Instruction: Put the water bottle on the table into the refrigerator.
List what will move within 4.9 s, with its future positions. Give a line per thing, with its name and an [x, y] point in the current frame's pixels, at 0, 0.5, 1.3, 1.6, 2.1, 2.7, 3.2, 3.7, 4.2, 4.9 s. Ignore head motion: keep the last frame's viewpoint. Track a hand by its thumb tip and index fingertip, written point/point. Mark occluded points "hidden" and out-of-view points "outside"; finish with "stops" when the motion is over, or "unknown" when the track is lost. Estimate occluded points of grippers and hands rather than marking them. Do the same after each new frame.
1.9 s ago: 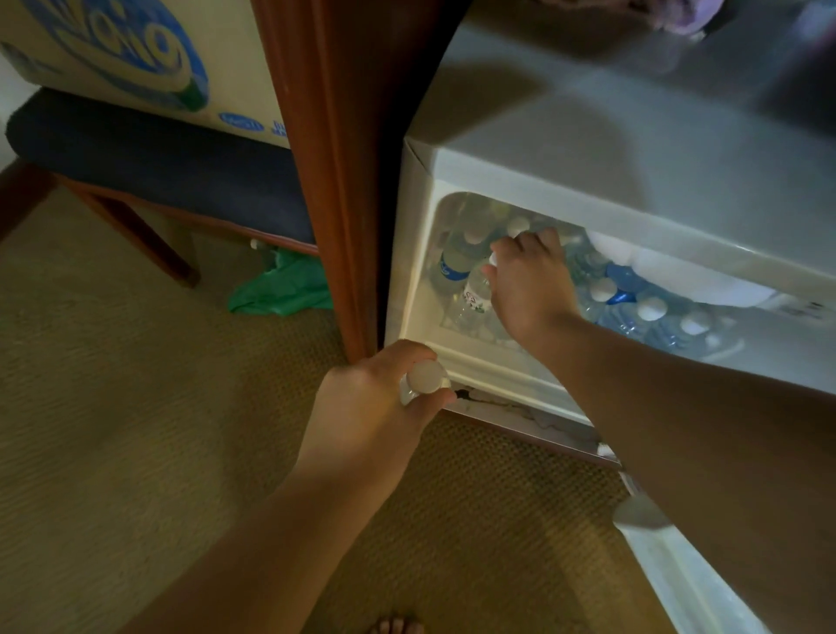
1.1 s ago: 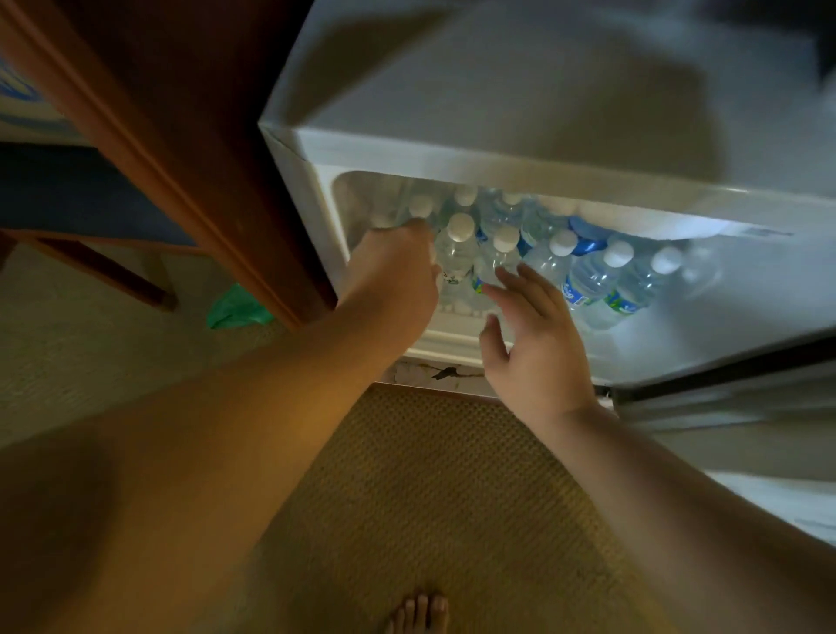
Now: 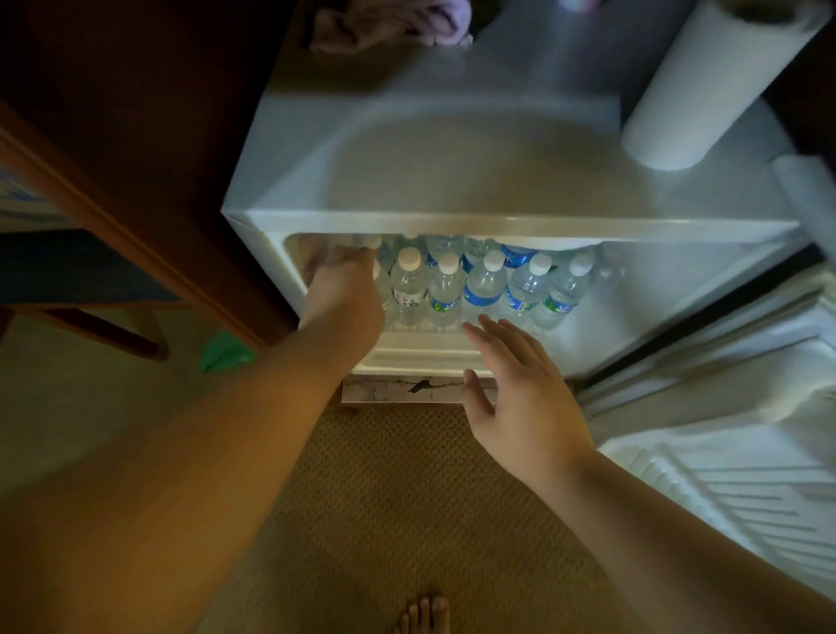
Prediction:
water bottle with blue and green label: hidden hidden hidden hidden hidden outside [592, 623] [614, 617] [702, 628] [756, 529]
water bottle with white, green and red label: hidden hidden hidden hidden hidden outside [748, 559] [762, 563] outside outside

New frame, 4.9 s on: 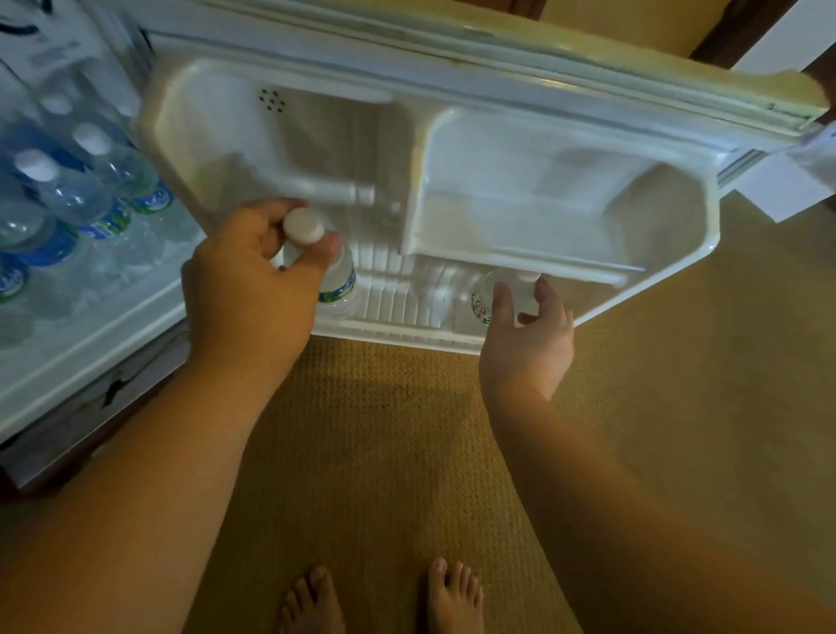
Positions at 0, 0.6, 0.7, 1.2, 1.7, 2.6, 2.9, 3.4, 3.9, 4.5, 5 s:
water bottle with blue and green label: [325, 269] [392, 283] [403, 284] [414, 281] [451, 278] [428, 293] stops
left hand: [336, 231]/[311, 208] [407, 258]/[392, 238] [414, 256]/[396, 237] [445, 267]/[426, 259] [486, 269]/[451, 254] unknown
right hand: [509, 278]/[547, 272] [495, 340]/[537, 306] [498, 342]/[536, 306] [485, 360]/[521, 323] [486, 341]/[529, 303] unknown

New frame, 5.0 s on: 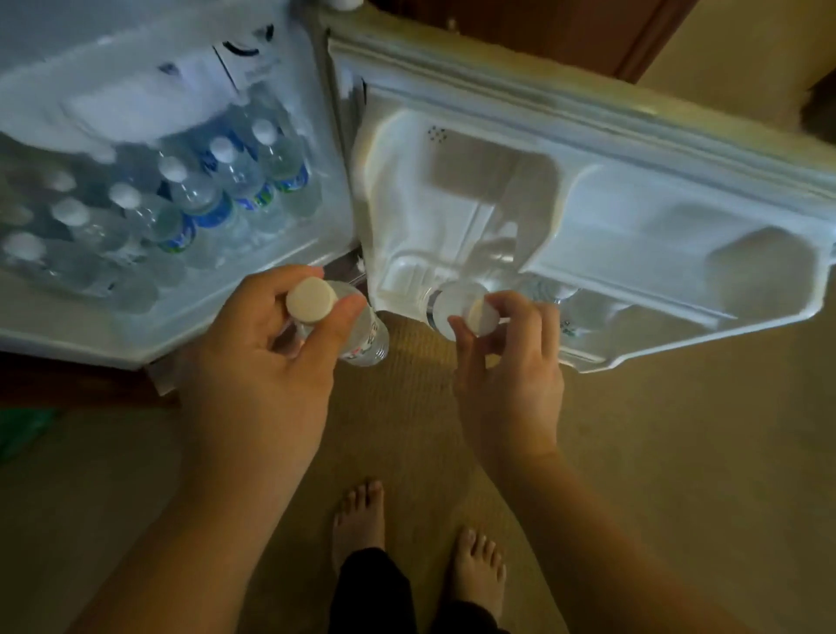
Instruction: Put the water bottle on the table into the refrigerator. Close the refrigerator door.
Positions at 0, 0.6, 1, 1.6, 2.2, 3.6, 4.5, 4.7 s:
water bottle with red-dot floral label: [347, 327] [375, 347] [396, 308] [416, 252] [432, 261] [387, 278] stops
water bottle with dark blue label: [457, 311] [467, 289] [464, 272] [471, 264] [471, 264] [471, 264] [471, 264] hidden
mini refrigerator door: [575, 216] [575, 216] [575, 216] [575, 216] [575, 216] [547, 291] [425, 366] [379, 381]
left hand: [354, 303]/[324, 277] [381, 338]/[362, 314] [412, 280]/[391, 253] [448, 220]/[426, 199] [464, 241]/[450, 227] outside outside outside
right hand: [457, 322]/[487, 305] [461, 289]/[478, 268] [459, 282]/[483, 233] [452, 349]/[484, 283] [562, 237]/[575, 175] [556, 130]/[545, 83] [360, 255]/[373, 146] [258, 290]/[316, 150]

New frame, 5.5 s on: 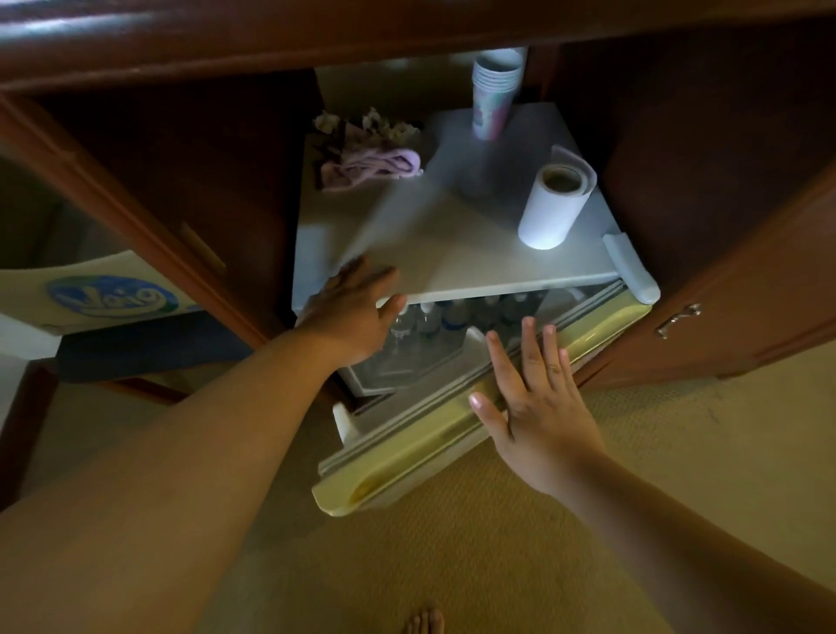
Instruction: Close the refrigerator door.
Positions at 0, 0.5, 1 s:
mini refrigerator door: [477, 405] [471, 342] [476, 335]
right hand: [480, 396]/[500, 332] [454, 337]/[480, 281] [437, 340]/[475, 280]

